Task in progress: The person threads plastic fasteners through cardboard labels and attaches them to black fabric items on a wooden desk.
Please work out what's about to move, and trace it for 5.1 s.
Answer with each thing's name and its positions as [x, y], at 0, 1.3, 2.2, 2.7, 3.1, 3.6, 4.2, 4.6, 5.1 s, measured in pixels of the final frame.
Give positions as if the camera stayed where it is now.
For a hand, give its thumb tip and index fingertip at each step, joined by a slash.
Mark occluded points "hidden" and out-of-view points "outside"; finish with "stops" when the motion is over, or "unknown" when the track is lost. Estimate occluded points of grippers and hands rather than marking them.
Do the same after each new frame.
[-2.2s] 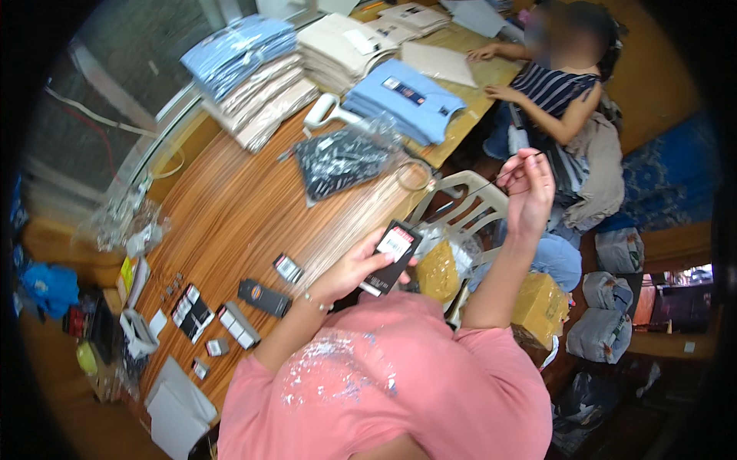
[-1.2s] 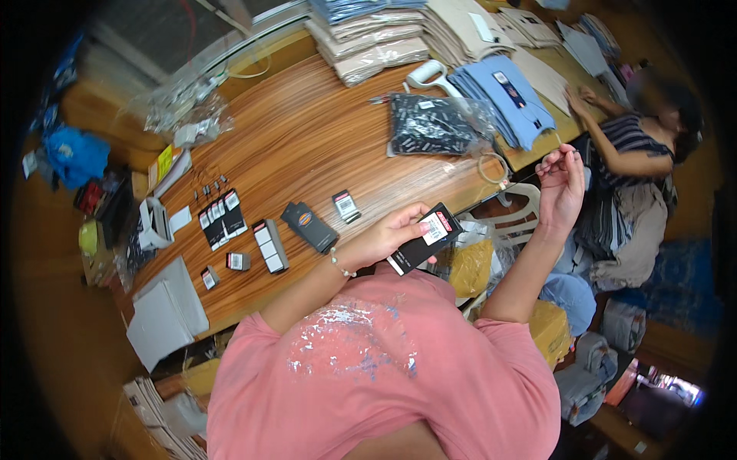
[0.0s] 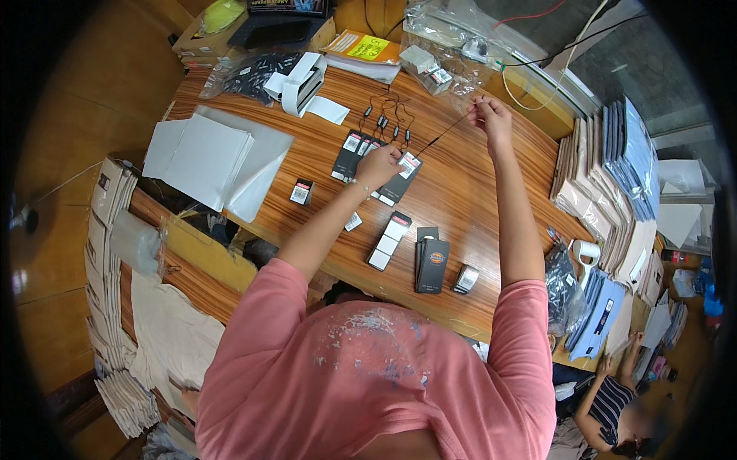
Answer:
black cardboard logo tag: [433, 266] [433, 266] [433, 266] [433, 266] [432, 258] [464, 296] [485, 317] [481, 316] [468, 307]
small barcode label with red stripe: [466, 278] [466, 278] [466, 278] [471, 271] [465, 280] [475, 294] [493, 315] [488, 313] [475, 305]
black string fastener: hidden hidden hidden hidden hidden hidden hidden [567, 328] [589, 336]
left hand: [403, 166]/[396, 158] [361, 173]/[362, 153] [430, 263]/[437, 237] [431, 258]/[437, 235] [437, 248]/[437, 238] [471, 281]/[468, 274] [488, 308]/[488, 302] [483, 306]/[484, 302] [471, 298]/[472, 293]
right hand: [478, 99]/[472, 100] outside [464, 278]/[475, 262] [467, 273]/[474, 259] [464, 277]/[469, 263] [475, 289]/[491, 277] [568, 336]/[569, 334] [577, 327]/[576, 326] [603, 335]/[602, 330]

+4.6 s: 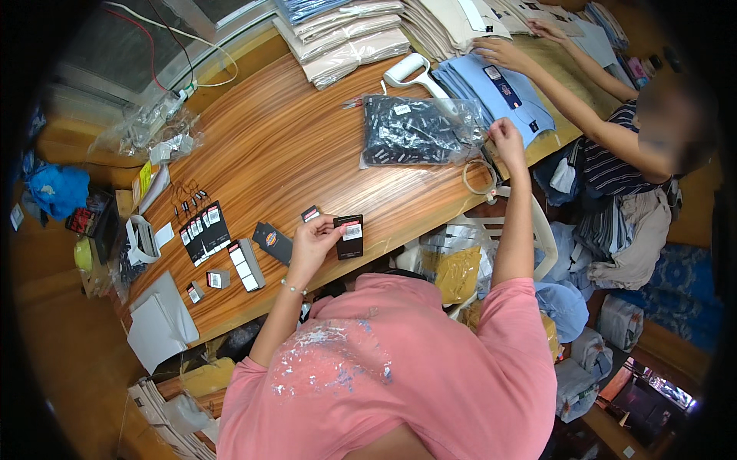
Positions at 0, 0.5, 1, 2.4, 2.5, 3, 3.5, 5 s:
black cardboard logo tag: [349, 237] [323, 246] [310, 248] [216, 228] [214, 227] [217, 232] [224, 233] [230, 238]
small barcode label with red stripe: [351, 229] [322, 240] [301, 251] [200, 238] [197, 238] [199, 243] [207, 246] hidden
black string fastener: [484, 139] [498, 120] [399, 118] [246, 243] [231, 223] [229, 220] hidden [243, 246]
left hand: [343, 228]/[343, 224] [319, 237]/[318, 232] [303, 236]/[311, 225] [215, 227]/[209, 210] [212, 226]/[206, 212] [214, 228]/[210, 218] [225, 234]/[219, 221] [228, 246]/[226, 236]
right hand: [492, 126]/[490, 127] [508, 101]/[503, 98] [450, 93]/[437, 80] [237, 231]/[239, 223] [233, 232]/[234, 223] [229, 228]/[239, 228] [235, 228]/[244, 229] [250, 232]/[246, 217]

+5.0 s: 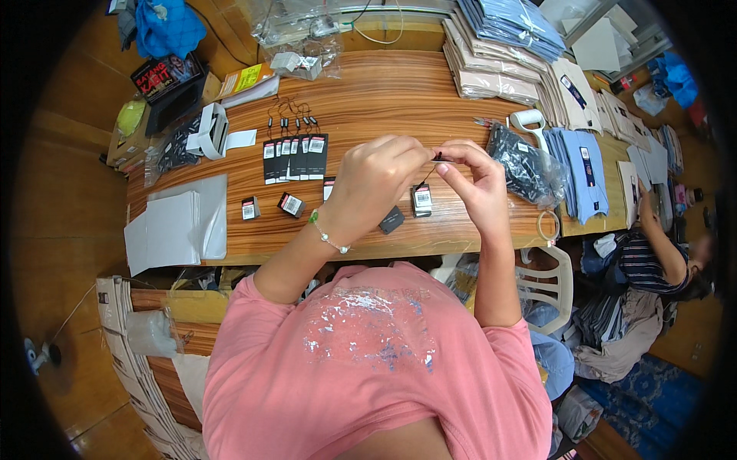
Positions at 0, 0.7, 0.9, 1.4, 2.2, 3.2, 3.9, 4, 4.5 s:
black cardboard logo tag: [435, 159] [422, 168] [434, 181] [407, 175] [382, 202] hidden [387, 187] [393, 196] [392, 201]
black string fastener: [428, 174] [426, 174] [441, 190] [418, 159] hidden [390, 176] [400, 177] [400, 179] [428, 165]
black tag with white stickers: [328, 187] [328, 187] [328, 187] [328, 187] [367, 184] [387, 159] [386, 161] [377, 181] [387, 200]
left hand: [418, 166]/[426, 156] [407, 174]/[410, 163] [366, 160]/[362, 134] [331, 196]/[325, 175] [369, 173]/[367, 159] [383, 173]/[382, 162] [381, 162]/[386, 152] [382, 160]/[389, 143] [403, 205]/[401, 158]
right hand: [439, 167]/[440, 153] [488, 117]/[478, 122] [485, 120]/[474, 123] [436, 135]/[429, 119] [394, 172]/[394, 151] [395, 159]/[395, 136] [462, 106]/[456, 106] [467, 103]/[461, 102] [486, 112]/[482, 107]

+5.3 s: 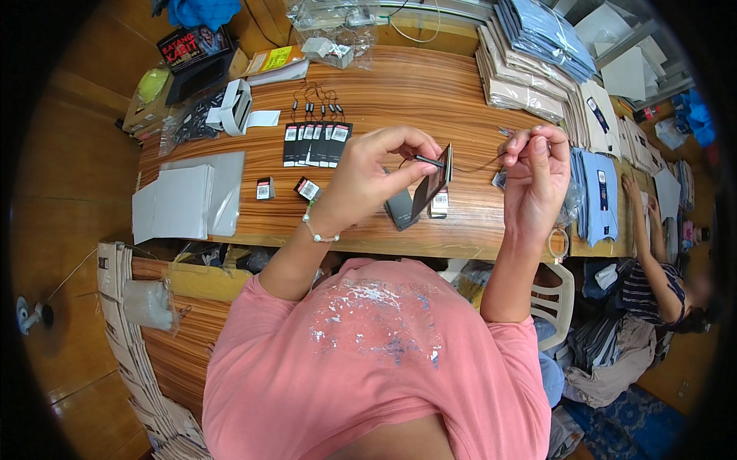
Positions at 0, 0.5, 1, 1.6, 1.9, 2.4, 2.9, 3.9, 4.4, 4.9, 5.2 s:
black cardboard logo tag: [428, 190] [432, 140] [456, 127] [472, 121] [464, 140] [471, 133] [485, 135] [468, 148] [474, 154] [482, 156] [491, 164]
small barcode label with red stripe: hidden hidden hidden hidden [467, 132] [473, 127] [489, 130] [473, 144] [478, 151] [485, 153] [495, 163]
black string fastener: [427, 161] [414, 128] [413, 80] [478, 75] [482, 62] [495, 67] [502, 68] [501, 75] [504, 107] [509, 118] [516, 131]
black tag with white stickers: [447, 167] [421, 146] [430, 125] [463, 130] hidden hidden hidden hidden hidden hidden hidden
left hand: [426, 171]/[427, 155] [415, 131]/[417, 118] [415, 87]/[417, 59] [474, 86]/[478, 65] [484, 75]/[486, 49] [499, 80]/[501, 55] [508, 81]/[500, 63] [513, 87]/[502, 68] [515, 100]/[501, 84] [519, 104]/[508, 89] [526, 116]/[512, 101]
right hand: [541, 140]/[537, 128] [520, 149]/[520, 141] [518, 135]/[518, 127] [512, 103]/[512, 91] [504, 101]/[506, 93] [507, 98]/[512, 91] [522, 102]/[528, 96] [505, 107]/[519, 100] [507, 119]/[530, 120] [512, 127]/[532, 119] [515, 138]/[536, 130]

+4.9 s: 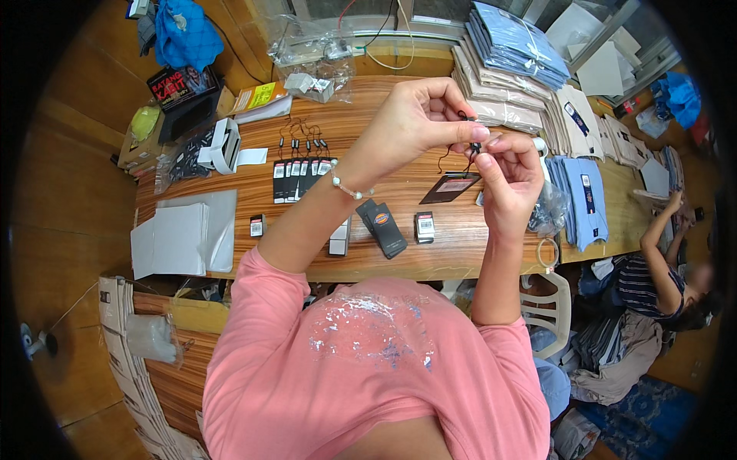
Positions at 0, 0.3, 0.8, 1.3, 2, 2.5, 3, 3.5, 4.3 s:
black cardboard logo tag: [450, 187] [458, 195] [450, 197] [442, 196] [446, 197] [442, 192] [453, 196] [408, 187] [340, 170]
small barcode label with red stripe: [454, 184] [462, 194] [452, 195] [444, 194] [447, 194] [444, 189] [452, 192] [412, 180] [345, 158]
black string fastener: [474, 147] [481, 161] [475, 141] [479, 164] [479, 168] [475, 161] [464, 151] [417, 142] [357, 124]
left hand: [482, 133]/[470, 120] [487, 145]/[474, 132] [487, 151]/[474, 137] [482, 141]/[471, 134] [482, 150]/[470, 139] [478, 145]/[467, 129] [472, 140]/[459, 124] [429, 125]/[434, 118] [340, 162]/[343, 158]
right hand: [478, 155]/[498, 144] [480, 167]/[501, 156] [477, 169]/[488, 160] [477, 166]/[486, 154] [480, 172]/[486, 159] [471, 175]/[474, 171] [467, 175]/[469, 175] [420, 144]/[410, 136] [359, 111]/[352, 112]

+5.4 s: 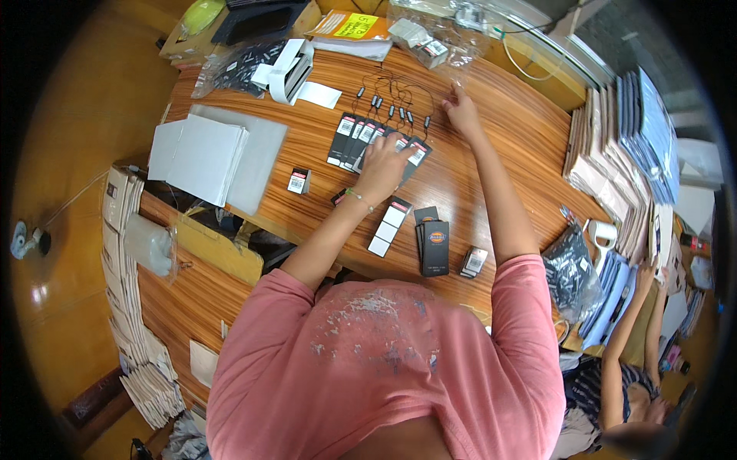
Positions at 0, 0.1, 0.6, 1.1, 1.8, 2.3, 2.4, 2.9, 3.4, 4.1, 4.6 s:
black cardboard logo tag: [435, 248] [435, 248] [435, 248] [433, 249] [474, 294] [484, 305] [484, 306] [475, 301] [467, 300] [462, 296] [501, 306]
small barcode label with red stripe: [474, 261] [474, 261] [474, 261] [473, 261] [482, 297] [494, 308] [493, 309] [483, 303] [476, 302] [470, 299] [510, 313]
black string fastener: hidden hidden hidden hidden hidden hidden [576, 308] [582, 317] [599, 334] [609, 327] [600, 318]
left hand: [405, 161]/[414, 145] [404, 159]/[411, 140] [434, 242]/[437, 216] [437, 240]/[438, 226] [482, 287]/[481, 278] [490, 296]/[491, 288] [489, 297]/[490, 289] [480, 292]/[480, 285] [472, 290]/[473, 285] [467, 287]/[468, 280] [505, 298]/[512, 291]
right hand: [444, 100]/[452, 85] [459, 111]/[466, 96] [477, 260]/[489, 245] [474, 256]/[478, 252] [484, 288]/[495, 277] [577, 319]/[579, 318] [578, 314]/[580, 314] [594, 315]/[593, 312] [615, 344]/[616, 344] [632, 331]/[635, 328] [637, 323]/[643, 314]

